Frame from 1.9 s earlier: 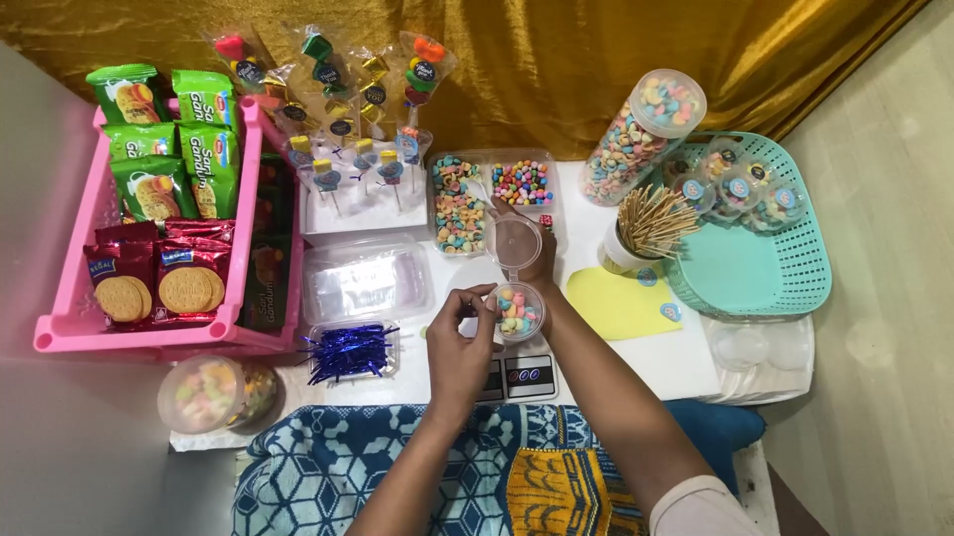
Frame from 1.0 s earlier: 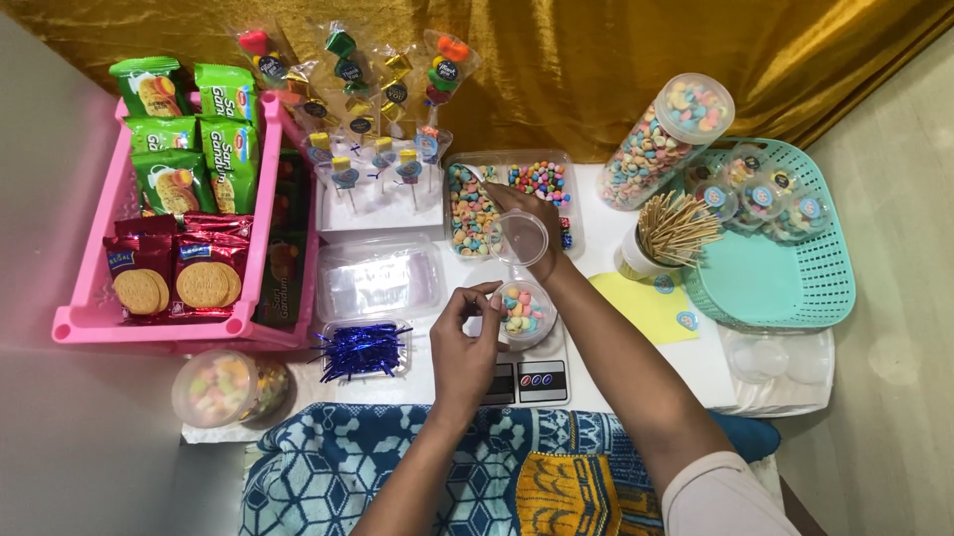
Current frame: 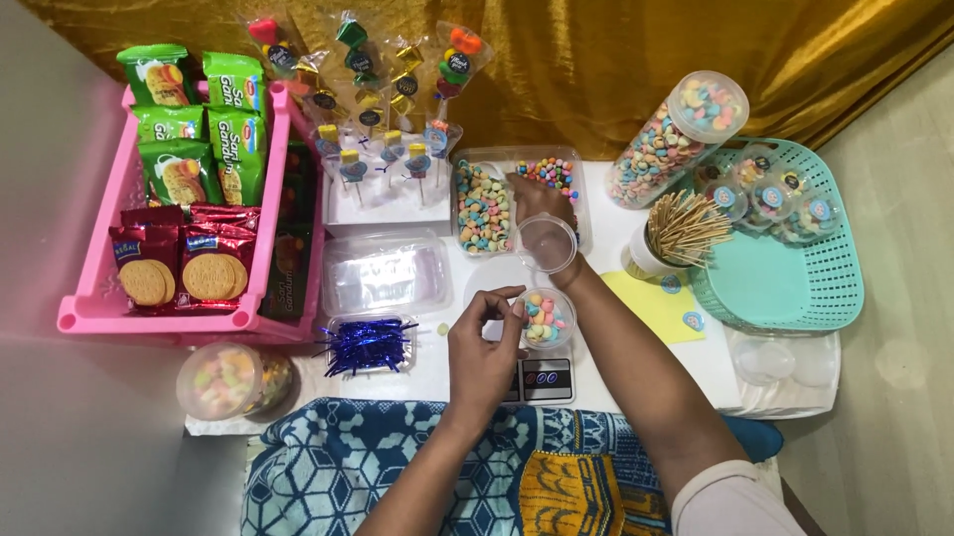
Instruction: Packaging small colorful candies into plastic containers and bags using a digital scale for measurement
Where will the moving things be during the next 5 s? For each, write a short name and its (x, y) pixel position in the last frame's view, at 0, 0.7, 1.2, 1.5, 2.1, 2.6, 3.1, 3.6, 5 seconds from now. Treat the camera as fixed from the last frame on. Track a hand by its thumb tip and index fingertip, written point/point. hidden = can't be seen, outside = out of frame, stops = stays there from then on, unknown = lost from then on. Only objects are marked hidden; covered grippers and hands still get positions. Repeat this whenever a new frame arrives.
small clear candy cup with hinged lid: (544, 319) (551, 322) (550, 322) (545, 318) (546, 319) (548, 320) (487, 289) (491, 291) (545, 321)
white plastic spoon: (505, 179) (506, 182) (506, 191) (513, 191) (520, 202) (521, 201) (546, 221) (525, 274) (516, 235)
left hand: (520, 300)/(514, 318) (525, 306)/(519, 320) (523, 305)/(517, 320) (519, 300)/(513, 318) (522, 302)/(515, 320) (523, 303)/(517, 321) (464, 279)/(464, 297) (468, 279)/(467, 298) (524, 298)/(517, 318)
right hand: (521, 193)/(507, 178) (523, 218)/(502, 189) (517, 191)/(506, 187) (530, 190)/(518, 188) (542, 196)/(529, 192) (550, 199)/(537, 195) (581, 225)/(565, 219) (562, 275)/(546, 267) (532, 247)/(530, 236)

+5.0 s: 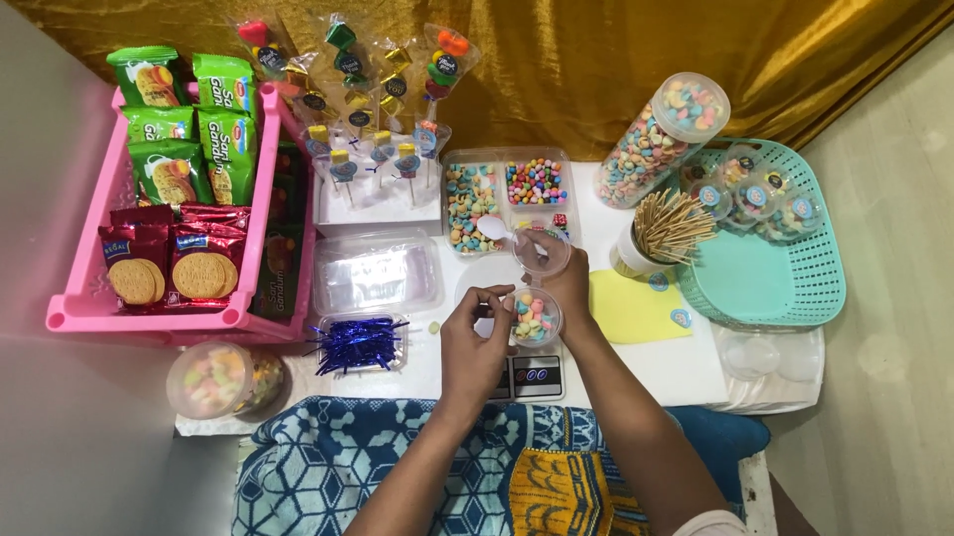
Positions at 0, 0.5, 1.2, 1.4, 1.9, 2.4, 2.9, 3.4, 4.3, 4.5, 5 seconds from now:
small clear candy cup with hinged lid: (532, 317) (536, 320) (528, 312) (526, 311) (537, 318) (535, 319) (537, 319) (536, 317) (533, 317) (529, 316) (471, 286)
white plastic spoon: (505, 234) (501, 244) (498, 241) (500, 241) (494, 235) (498, 220) (494, 222) (502, 229) (514, 242) (511, 234) (528, 233)
left hand: (511, 294)/(505, 315) (510, 299)/(505, 317) (504, 293)/(501, 313) (503, 292)/(498, 312) (513, 299)/(507, 317) (511, 300)/(507, 318) (510, 301)/(505, 318) (514, 299)/(509, 317) (511, 295)/(507, 317) (509, 296)/(505, 316) (447, 275)/(449, 292)
right hand: (521, 245)/(519, 235) (516, 257)/(511, 245) (524, 245)/(518, 240) (523, 245)/(523, 239) (517, 240)/(509, 238) (519, 226)/(509, 222) (504, 224)/(495, 222) (534, 233)/(519, 228) (537, 234)/(536, 229) (539, 236)/(535, 232) (567, 236)/(556, 231)

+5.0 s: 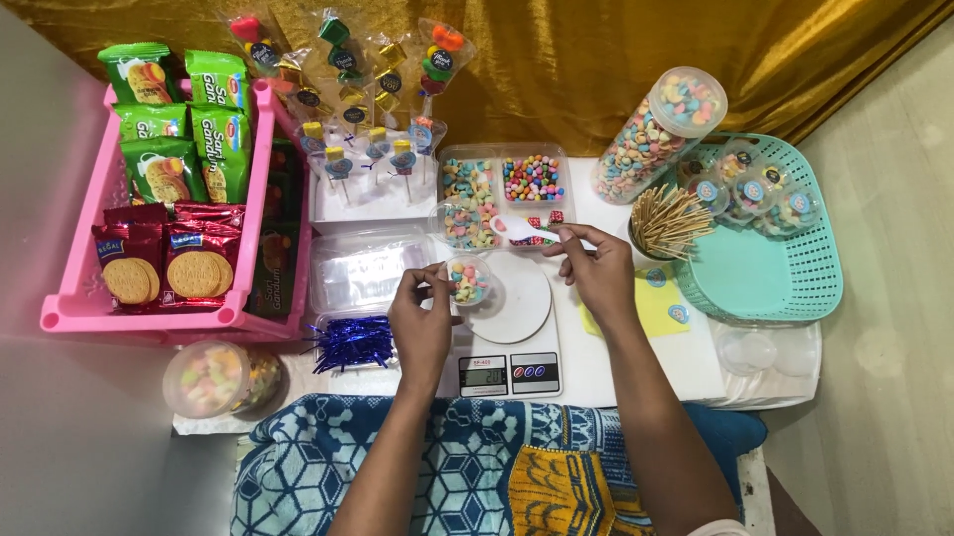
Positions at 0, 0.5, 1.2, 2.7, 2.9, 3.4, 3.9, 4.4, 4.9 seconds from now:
small clear candy cup with hinged lid: (468, 283) (476, 286) (552, 326) (507, 301) (491, 290) (456, 267) stops
white plastic spoon: (525, 229) (509, 265) (499, 229) (482, 224) (491, 223) (486, 225) (511, 242) (493, 259) (523, 222)
left hand: (444, 272)/(446, 289) (454, 273)/(453, 291) (531, 306)/(525, 325) (483, 284)/(480, 303) (472, 278)/(468, 295) (433, 262)/(433, 279) stops
right hand: (564, 233)/(553, 227) (547, 265)/(530, 256) (521, 251)/(508, 230) (510, 218)/(500, 222) (518, 223)/(511, 220) (513, 225)/(505, 223) (545, 241)/(535, 235) (529, 259)/(515, 249) (558, 230)/(548, 220)

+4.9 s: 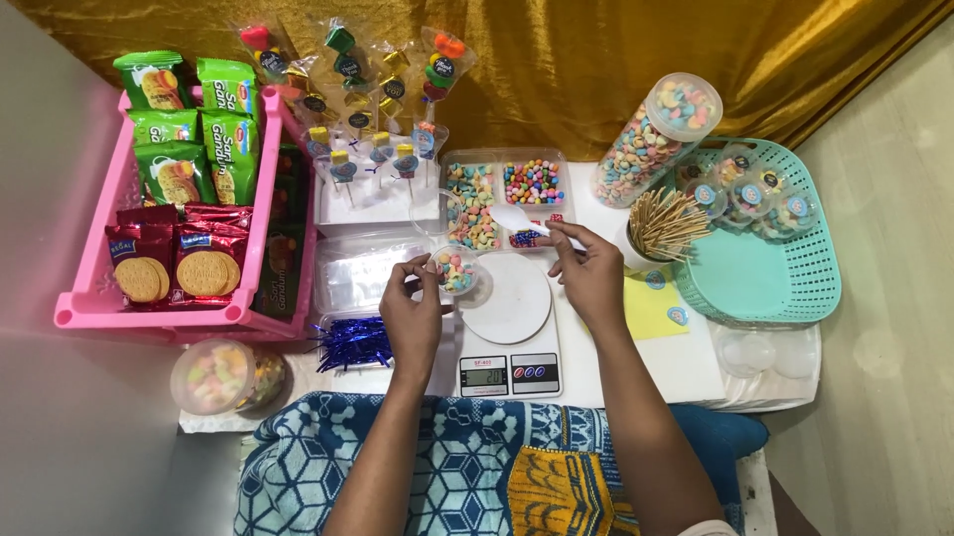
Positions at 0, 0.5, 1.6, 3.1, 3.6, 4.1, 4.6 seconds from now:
white plastic spoon: (523, 223) (500, 214) (498, 192) (496, 207) (493, 212) (504, 212) (491, 256)
right hand: (558, 231)/(548, 222) (518, 221)/(512, 214) (519, 200)/(511, 193) (524, 208)/(510, 202) (508, 213)/(503, 209) (531, 213)/(522, 209) (532, 246)/(520, 239)

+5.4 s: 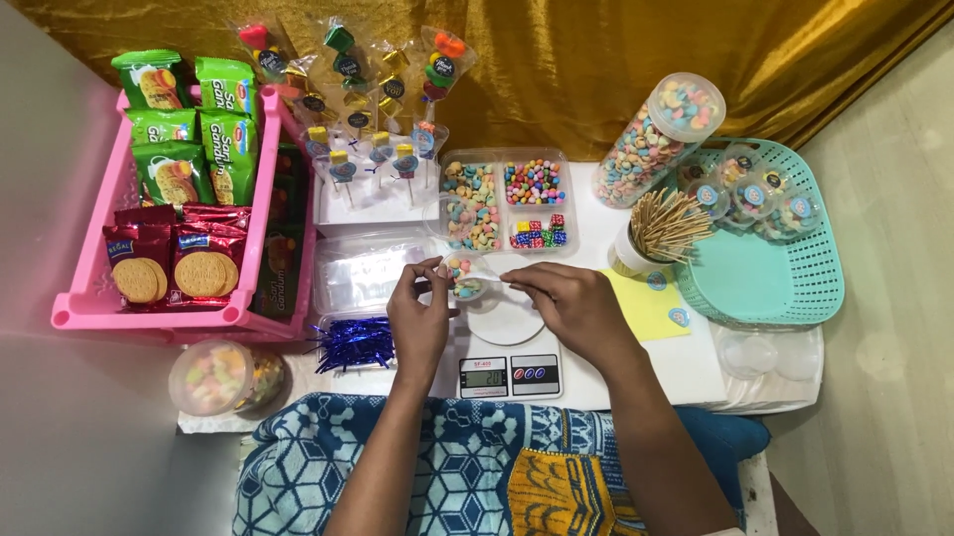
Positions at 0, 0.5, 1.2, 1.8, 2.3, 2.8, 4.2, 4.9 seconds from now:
small clear candy cup with hinged lid: (465, 280) (472, 282) (443, 269) stops
white plastic spoon: (487, 277) (488, 274) (523, 233) (486, 232) (482, 234) (485, 234) (495, 237) (511, 224)
left hand: (444, 267)/(442, 284) (448, 267)/(446, 285) (419, 263)/(420, 280) (422, 262)/(421, 279) (420, 263)/(421, 278) (420, 263)/(421, 278) (419, 264)/(419, 282) (427, 264)/(426, 281)
right hand: (524, 283)/(506, 277) (524, 282)/(506, 276) (548, 239)/(539, 230) (502, 244)/(492, 233) (503, 240)/(493, 235) (510, 235)/(500, 230) (532, 235)/(521, 230) (529, 225)/(525, 218)

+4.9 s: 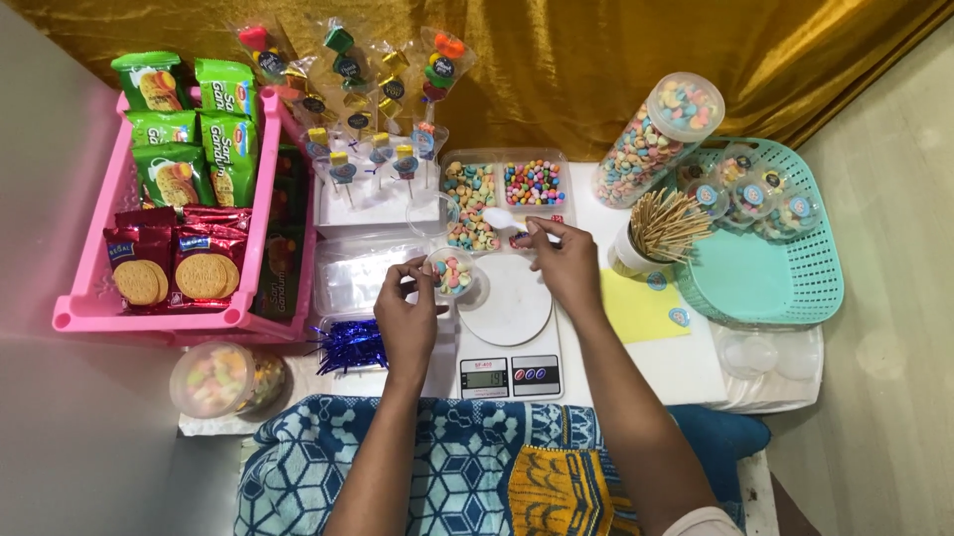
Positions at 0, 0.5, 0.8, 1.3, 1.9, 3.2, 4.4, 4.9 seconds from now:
small clear candy cup with hinged lid: (449, 272) (470, 281) (494, 296) (498, 284) (501, 278) (508, 306) stops
white plastic spoon: (511, 225) (481, 201) stops
left hand: (428, 265)/(427, 282) (450, 267)/(446, 284) (474, 277)/(469, 294) (470, 271)/(481, 273) (486, 280)/(480, 268) (495, 277)/(501, 271) (502, 281)/(512, 290) (499, 277)/(513, 286)
right hand: (530, 227)/(525, 219) (503, 256)/(493, 229) (510, 284)/(501, 247) (517, 286)/(501, 253) (511, 295)/(509, 244) (510, 272)/(509, 296) (512, 280)/(511, 305) (521, 274)/(507, 299)

